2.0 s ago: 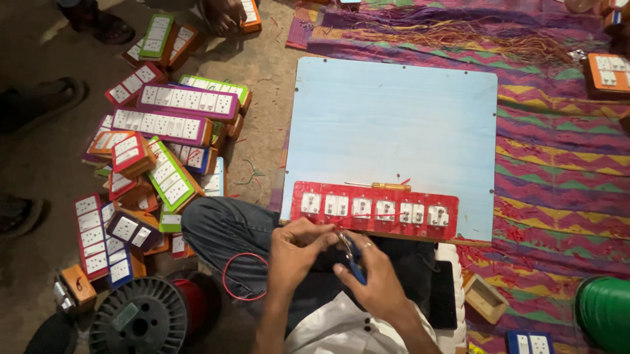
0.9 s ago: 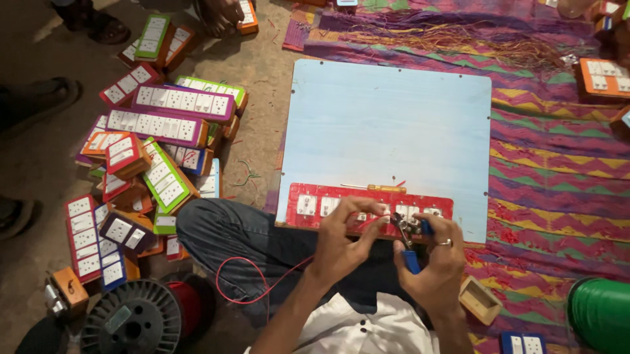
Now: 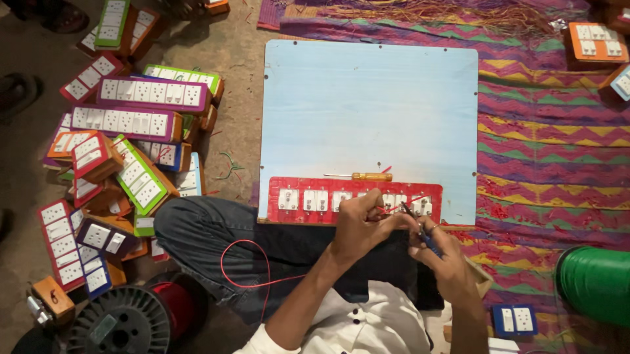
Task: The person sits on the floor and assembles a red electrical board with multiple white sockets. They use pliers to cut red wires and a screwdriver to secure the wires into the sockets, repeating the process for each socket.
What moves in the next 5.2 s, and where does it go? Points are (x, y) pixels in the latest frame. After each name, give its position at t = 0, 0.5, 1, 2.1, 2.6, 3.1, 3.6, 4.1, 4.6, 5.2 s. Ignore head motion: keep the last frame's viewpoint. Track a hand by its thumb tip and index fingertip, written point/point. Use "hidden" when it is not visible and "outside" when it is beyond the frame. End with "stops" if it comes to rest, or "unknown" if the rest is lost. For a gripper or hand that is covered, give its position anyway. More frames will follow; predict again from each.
blue-handled pliers: (421, 228) (449, 198) (403, 153) stops
yellow-handled screwdriver: (364, 176) (364, 176) (364, 176) (364, 176) (364, 176) (364, 176) (364, 176) (364, 176) (429, 176) (388, 224)
long red wire: (266, 283) (266, 278) (266, 278) (265, 282) (266, 282) (269, 282) (266, 282) (268, 284) (249, 293) (257, 289)
left hand: (411, 216)/(375, 216) (381, 194)/(368, 201) (388, 196)/(381, 199) (396, 201)/(382, 203) (420, 218)/(382, 214) (393, 205)/(384, 208) (384, 210)/(385, 211) (371, 203)/(360, 197) (318, 205)/(304, 200) (330, 202)/(314, 203)
right hand: (414, 251)/(413, 239) (433, 217)/(456, 172) (441, 175)/(434, 170) (436, 185)/(459, 175) (407, 192)/(426, 188) (445, 197)/(457, 179) (441, 196)/(446, 196) (388, 171)/(383, 166) (436, 166)/(446, 154) (361, 207)/(364, 197)

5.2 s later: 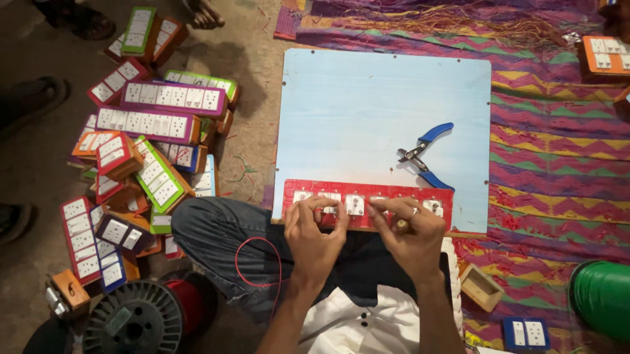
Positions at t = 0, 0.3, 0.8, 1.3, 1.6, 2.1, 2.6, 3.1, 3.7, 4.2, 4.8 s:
yellow-handled screwdriver: (400, 224) (399, 222) (389, 219) (370, 210) (381, 211) (383, 210) (377, 207) (378, 208) (371, 201) (400, 197) (399, 193)
long red wire: (269, 284) (270, 283) (270, 282) (268, 282) (267, 285) (268, 281) (264, 282) (258, 280) (258, 278) (260, 274) (263, 272)
left hand: (342, 203)/(326, 204) (334, 203)/(322, 203) (332, 210)/(326, 200) (342, 210)/(336, 203) (342, 211)/(336, 202) (340, 203)/(326, 203) (343, 203)/(334, 192) (329, 201)/(325, 191) (330, 199)/(328, 190) (333, 201)/(330, 190) (336, 200)/(334, 189)
right hand: (372, 209)/(376, 199) (372, 213)/(375, 205) (365, 212)/(366, 202) (355, 211)/(359, 206) (360, 210)/(365, 205) (361, 209)/(365, 204) (358, 206)/(363, 200) (354, 204)/(359, 195) (368, 201)/(360, 189) (392, 201)/(380, 185) (384, 197)/(373, 189)

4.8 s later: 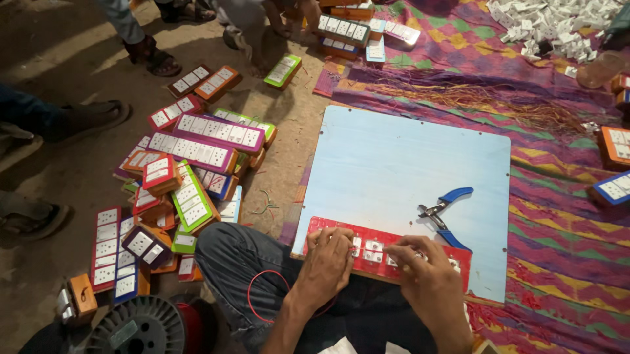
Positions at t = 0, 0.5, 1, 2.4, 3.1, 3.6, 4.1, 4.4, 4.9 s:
yellow-handled screwdriver: (413, 257) (401, 260) (404, 262) (403, 265) (399, 259) (403, 249) (368, 246) (366, 248) (357, 249)
left hand: (352, 257)/(351, 245) (350, 253)/(348, 244) (349, 251)/(346, 240) (348, 251)/(344, 240) (348, 250)/(345, 244) (347, 250)/(341, 244) (348, 251)/(338, 239) (342, 249)/(337, 238) (349, 250)/(337, 236)
right hand: (399, 259)/(389, 249) (398, 269)/(390, 248) (389, 255)/(390, 250) (381, 254)/(384, 246) (378, 251)/(382, 237) (392, 245)/(401, 224) (357, 238)/(360, 230) (357, 242)/(360, 234) (352, 246)/(341, 235)

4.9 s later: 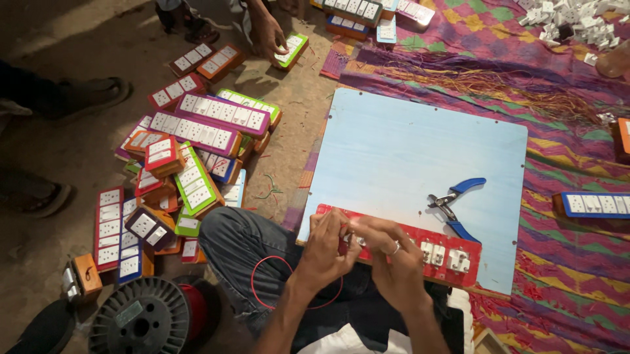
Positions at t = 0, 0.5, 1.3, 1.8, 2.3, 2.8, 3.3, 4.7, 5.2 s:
yellow-handled screwdriver: (372, 241) (375, 244) (364, 247) (358, 249) (408, 256) (485, 267) (495, 276) stops
long red wire: (274, 309) (271, 311) (273, 312) (273, 311) (274, 313) (295, 306) (300, 310) (309, 306) (312, 311)
left hand: (360, 240)/(349, 225) (353, 241)/(346, 227) (355, 244)/(347, 233) (359, 252)/(345, 232) (355, 239)/(346, 231) (438, 277)/(425, 257) (462, 280)/(454, 267) (446, 285)/(449, 276) (451, 289)/(456, 275)
right hand: (366, 237)/(356, 225) (370, 239)/(360, 222) (375, 246)/(363, 228) (355, 252)/(360, 234) (391, 246)/(401, 233) (492, 268)/(503, 260) (503, 280)/(511, 273) (502, 303)/(505, 291) (507, 289)/(504, 281)

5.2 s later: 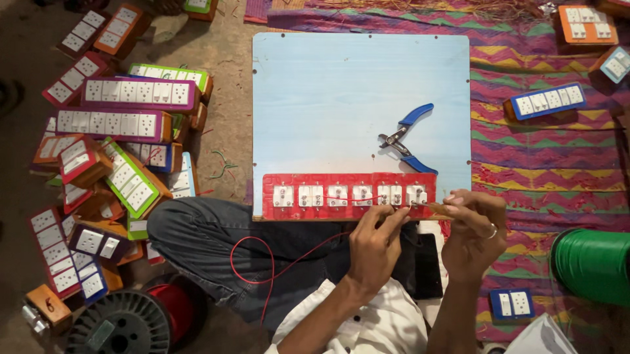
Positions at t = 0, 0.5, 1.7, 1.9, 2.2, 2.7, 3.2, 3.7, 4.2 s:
blue-handled pliers: (403, 139) (403, 139) (403, 139) (403, 139) (403, 139) (441, 236) (399, 235) (412, 256) (437, 225)
yellow-handled screwdriver: (435, 207) (443, 201) (479, 183) (411, 162) (369, 167) stops
left hand: (405, 221)/(407, 207) (402, 214)/(411, 199) (421, 215)/(415, 212) (419, 216)/(416, 206) (412, 213)/(418, 203) (392, 219)/(394, 206) (389, 215)/(386, 208) (399, 243)/(386, 241) (405, 211)/(407, 203)
right hand: (455, 212)/(451, 205) (464, 205)/(462, 198) (500, 185)/(520, 190) (432, 160)/(448, 149) (419, 138)/(416, 111) (435, 237)/(425, 231) (387, 241)/(388, 238) (398, 257)/(403, 244) (421, 226)/(441, 201)

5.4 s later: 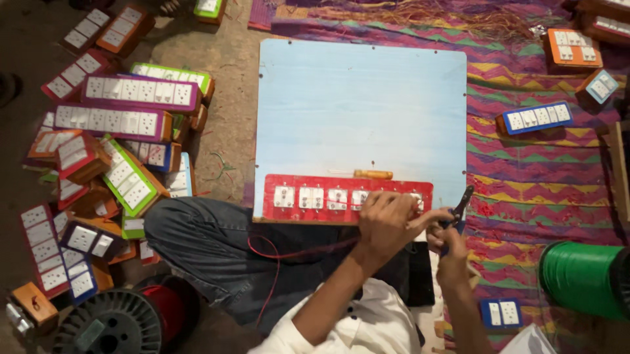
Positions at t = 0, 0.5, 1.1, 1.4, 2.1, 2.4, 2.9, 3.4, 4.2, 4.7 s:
blue-handled pliers: (457, 218) (408, 124) stops
yellow-handled screwdriver: (366, 173) (366, 173) (479, 194) (432, 223) (420, 229) (420, 228) (436, 217) (419, 224) (403, 217) (418, 218)
long red wire: (279, 258) (282, 262) (280, 265) (282, 267) (280, 267) (279, 269) (279, 268) (281, 267) (279, 271) (280, 272)
left hand: (446, 222)/(413, 214) (431, 218)/(411, 212) (398, 214)/(388, 194) (390, 217)/(392, 192) (380, 215)/(390, 196) (381, 213)/(390, 197) (399, 217)/(390, 203) (401, 235)/(387, 197) (390, 227)/(387, 195) (390, 227)/(384, 198)
right hand: (443, 231)/(441, 228) (404, 167)/(398, 148) (488, 189)/(467, 185) (409, 214)/(411, 204) (399, 221)/(406, 210) (403, 213)/(406, 206) (453, 223)/(465, 216) (404, 219)/(413, 204) (393, 215)/(400, 205) (399, 213)/(412, 202)

